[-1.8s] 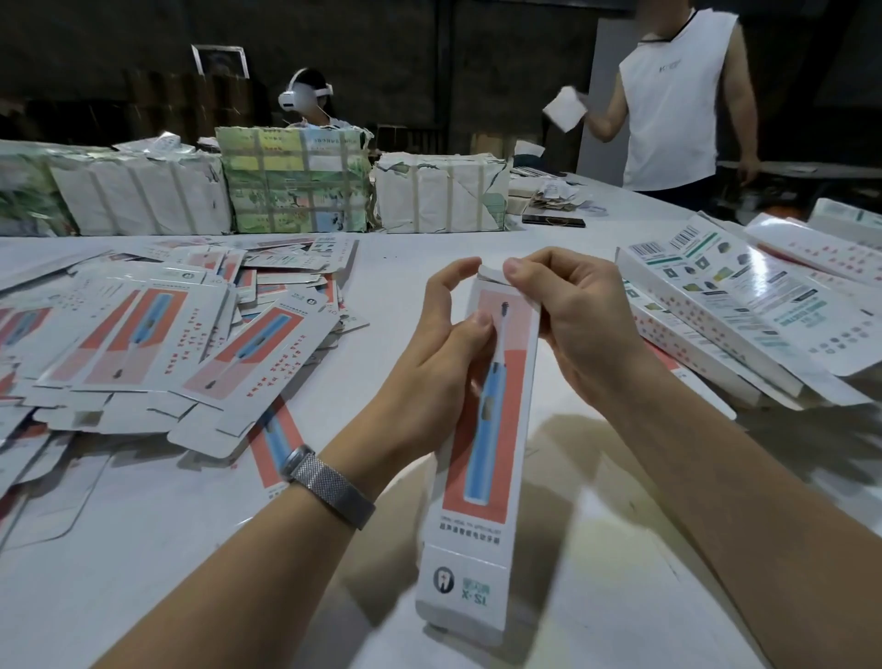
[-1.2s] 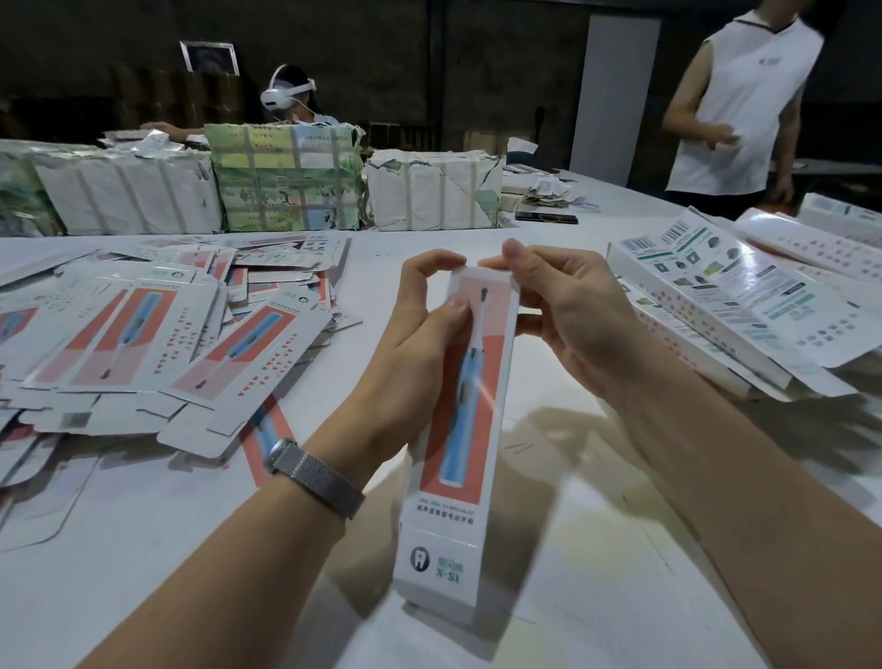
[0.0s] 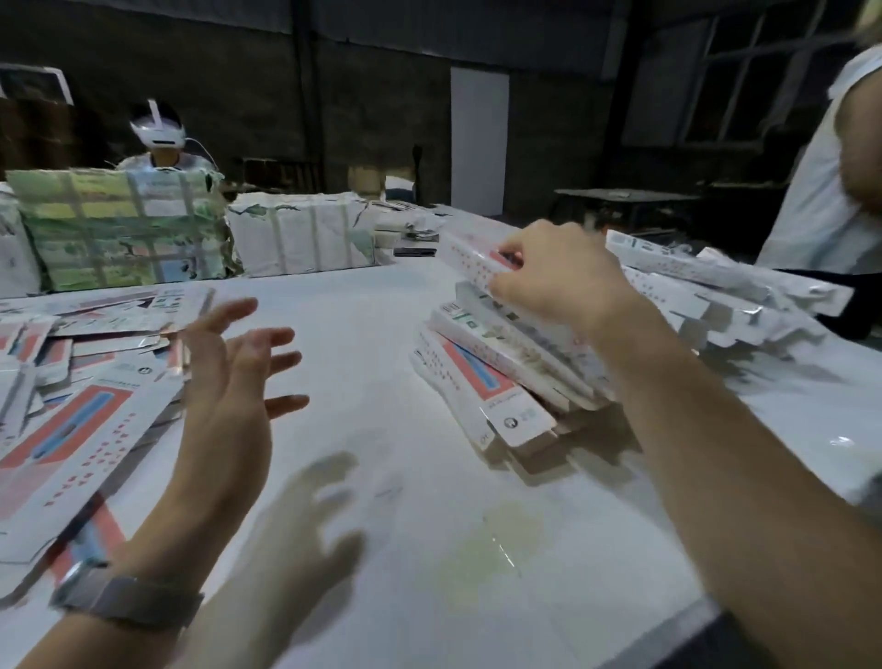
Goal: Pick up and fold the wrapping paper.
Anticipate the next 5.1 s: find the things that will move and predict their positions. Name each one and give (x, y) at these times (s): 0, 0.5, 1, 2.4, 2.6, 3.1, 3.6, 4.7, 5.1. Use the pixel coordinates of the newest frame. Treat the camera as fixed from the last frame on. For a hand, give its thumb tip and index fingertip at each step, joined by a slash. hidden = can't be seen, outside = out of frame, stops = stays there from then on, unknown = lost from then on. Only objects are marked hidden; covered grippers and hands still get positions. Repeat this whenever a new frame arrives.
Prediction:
white and red toothbrush carton: (503, 276) (600, 314) (600, 314) (600, 314) (600, 314) (600, 314) (600, 314) hidden hidden
white and red toothbrush carton: (66, 441) (66, 441) (94, 416) (313, 461) (311, 467) (320, 480) (325, 494) (337, 503) (341, 512)
left hand: (251, 328)/(258, 298) (288, 392)/(287, 363) (203, 434)/(192, 375) (282, 347)/(343, 341) (286, 353)/(330, 331) (325, 366)/(341, 341) (315, 377)/(319, 332) (323, 376)/(305, 311) (349, 376)/(328, 322)
right hand: (494, 274)/(496, 263) (433, 284)/(432, 261) (304, 412)/(290, 411) (307, 367)/(317, 316) (310, 366)/(317, 317) (344, 327)/(383, 343) (346, 328)/(369, 313) (356, 322)/(348, 340) (342, 345)/(330, 354)

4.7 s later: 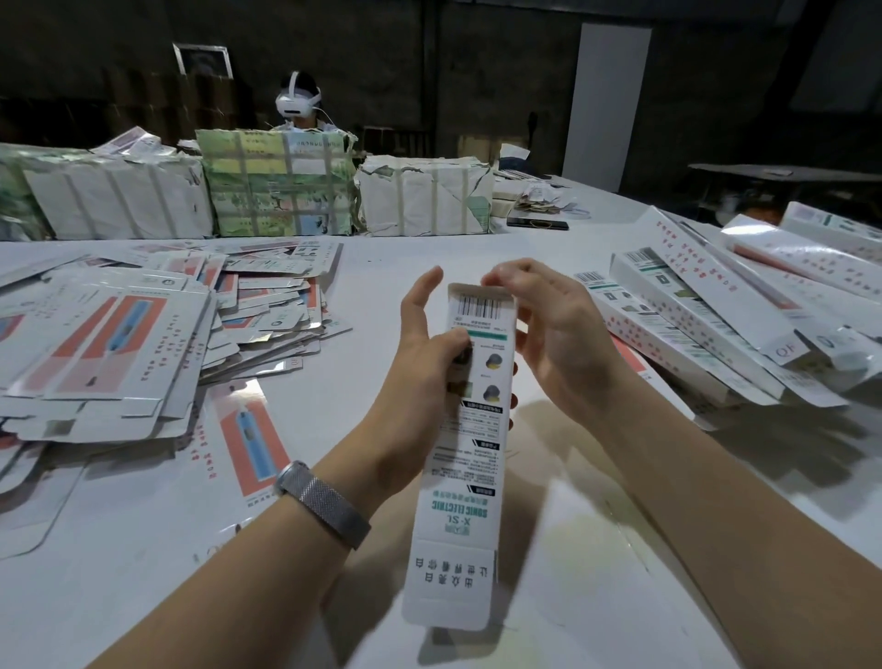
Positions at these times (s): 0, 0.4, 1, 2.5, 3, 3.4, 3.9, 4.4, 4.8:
white and red toothbrush carton: (467, 448) (468, 459) (463, 460) (729, 120) hidden hidden hidden hidden hidden
white and red toothbrush carton: (124, 343) (124, 343) (124, 343) (124, 343) (124, 343) (124, 343) (248, 304) (393, 321) (404, 350)
left hand: (457, 327)/(448, 261) (484, 330)/(467, 274) (485, 331)/(481, 282) (398, 265)/(416, 218) (440, 304)/(458, 288) (247, 359)/(223, 308) (250, 335)/(275, 309) (404, 294)/(408, 240) (395, 279)/(454, 289)
right hand: (498, 276)/(487, 294) (477, 299)/(467, 306) (490, 286)/(475, 307) (714, 119)/(716, 70) (597, 212)/(578, 207) (359, 397)/(350, 396) (392, 377)/(376, 379) (430, 307)/(426, 235) (438, 315)/(463, 226)

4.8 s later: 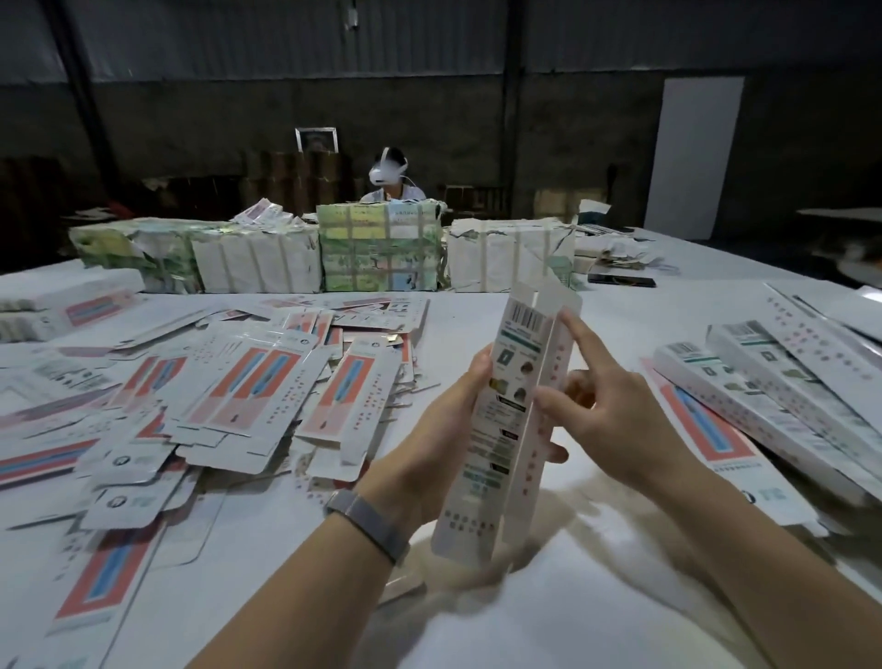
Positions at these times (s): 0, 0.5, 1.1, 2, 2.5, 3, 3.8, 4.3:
white and red toothbrush carton: (504, 421) (507, 463) (521, 471) (529, 464) (534, 490) (551, 521) (540, 526) (531, 513)
left hand: (494, 352)/(547, 361) (506, 370)/(560, 391) (580, 364)/(574, 413) (527, 363)/(514, 314) (514, 382)/(527, 344) (544, 384)/(538, 329) (557, 393)/(564, 349) (528, 375)/(532, 360)
right hand: (531, 384)/(556, 302) (535, 382)/(544, 349) (552, 350)/(589, 382) (551, 346)/(560, 296) (547, 364)/(533, 360) (579, 345)/(570, 369) (570, 358)/(562, 373) (562, 354)/(529, 364)

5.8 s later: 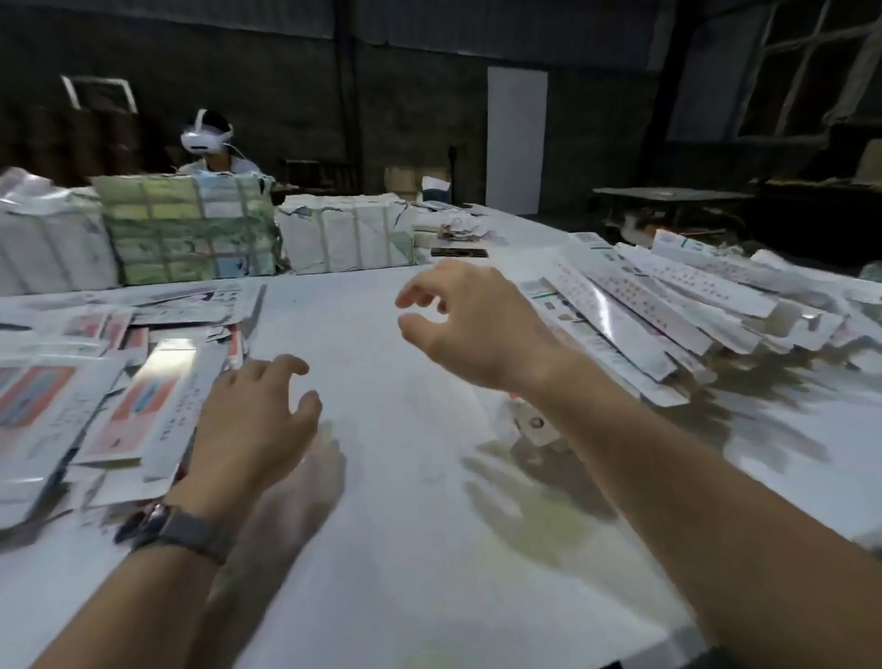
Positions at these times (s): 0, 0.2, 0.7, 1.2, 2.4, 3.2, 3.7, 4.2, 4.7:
white and red toothbrush carton: (154, 407) (154, 407) (160, 377) (322, 422) (363, 472) (356, 499) (344, 494) (352, 437) (466, 398)
left hand: (307, 391)/(301, 367) (252, 420)/(233, 377) (183, 384)/(199, 315) (330, 402)/(342, 316) (347, 347)/(336, 310) (386, 377)/(373, 324) (354, 356)/(362, 338) (298, 327)/(297, 306) (293, 343)/(297, 331)
right hand: (397, 312)/(393, 301) (297, 430)/(287, 416) (315, 426)/(296, 415) (354, 355)/(352, 294) (363, 350)/(388, 286) (384, 336)/(380, 346) (386, 315)/(358, 341) (320, 400)/(326, 322) (461, 386)/(446, 370)

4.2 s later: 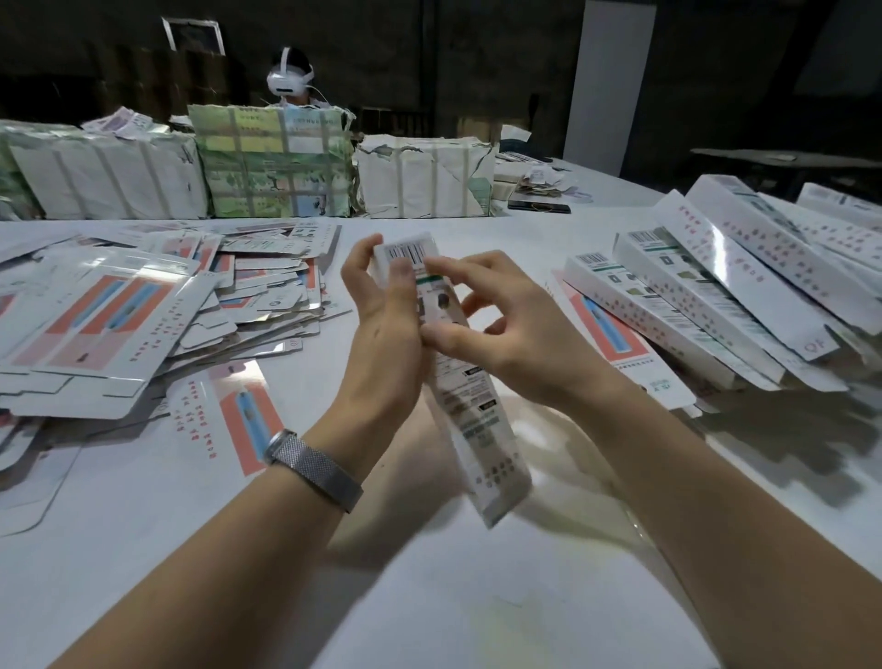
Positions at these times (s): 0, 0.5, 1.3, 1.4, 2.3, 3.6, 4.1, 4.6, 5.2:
white and red toothbrush carton: (455, 372) (562, 353) (628, 354) stops
white and red toothbrush carton: (127, 323) (127, 323) (163, 303) (172, 292) (435, 368) (450, 407) (464, 387) (464, 403) (470, 415)
left hand: (400, 251)/(398, 229) (387, 272)/(390, 261) (214, 344)/(237, 297) (222, 326)/(245, 284) (440, 306)/(457, 272) (450, 277)/(514, 350) (420, 269)/(473, 295) (417, 276)/(435, 243) (441, 275)/(431, 228)
right hand: (418, 331)/(426, 251) (553, 341)/(537, 323) (423, 352)/(425, 338) (413, 358)/(413, 344) (454, 285)/(429, 250) (463, 271)/(516, 294) (461, 267)/(465, 226) (458, 276)/(443, 263) (480, 270)/(486, 238)

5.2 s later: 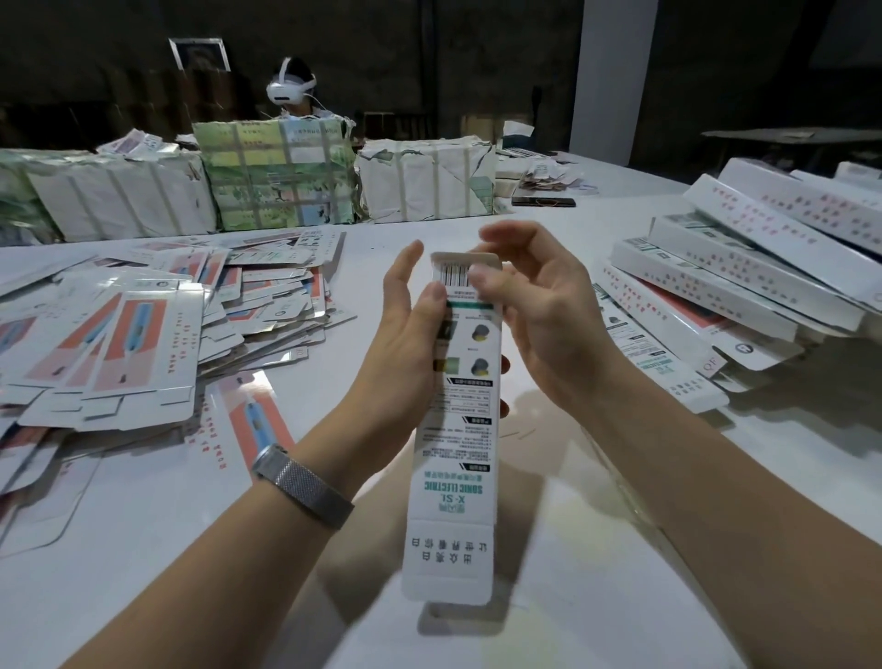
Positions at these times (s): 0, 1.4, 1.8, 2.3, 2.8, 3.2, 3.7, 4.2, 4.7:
white and red toothbrush carton: (459, 421) (454, 428) (445, 417) (540, 369) (662, 342) (673, 349) stops
white and red toothbrush carton: (142, 342) (142, 342) (142, 342) (142, 342) (142, 342) (142, 342) (230, 295) (444, 359) (434, 386)
left hand: (435, 279)/(424, 233) (467, 301)/(467, 263) (447, 286)/(442, 254) (423, 256)/(418, 237) (386, 287)/(399, 289) (273, 364)/(252, 303) (251, 324)/(273, 261) (438, 342)/(463, 268) (405, 274)/(488, 293)
right hand: (474, 273)/(478, 240) (497, 248)/(470, 275) (498, 231)/(447, 253) (484, 333)/(479, 282) (614, 312)/(595, 298) (491, 319)/(481, 307) (459, 337)/(451, 328) (462, 292)/(471, 218) (455, 305)/(446, 238)

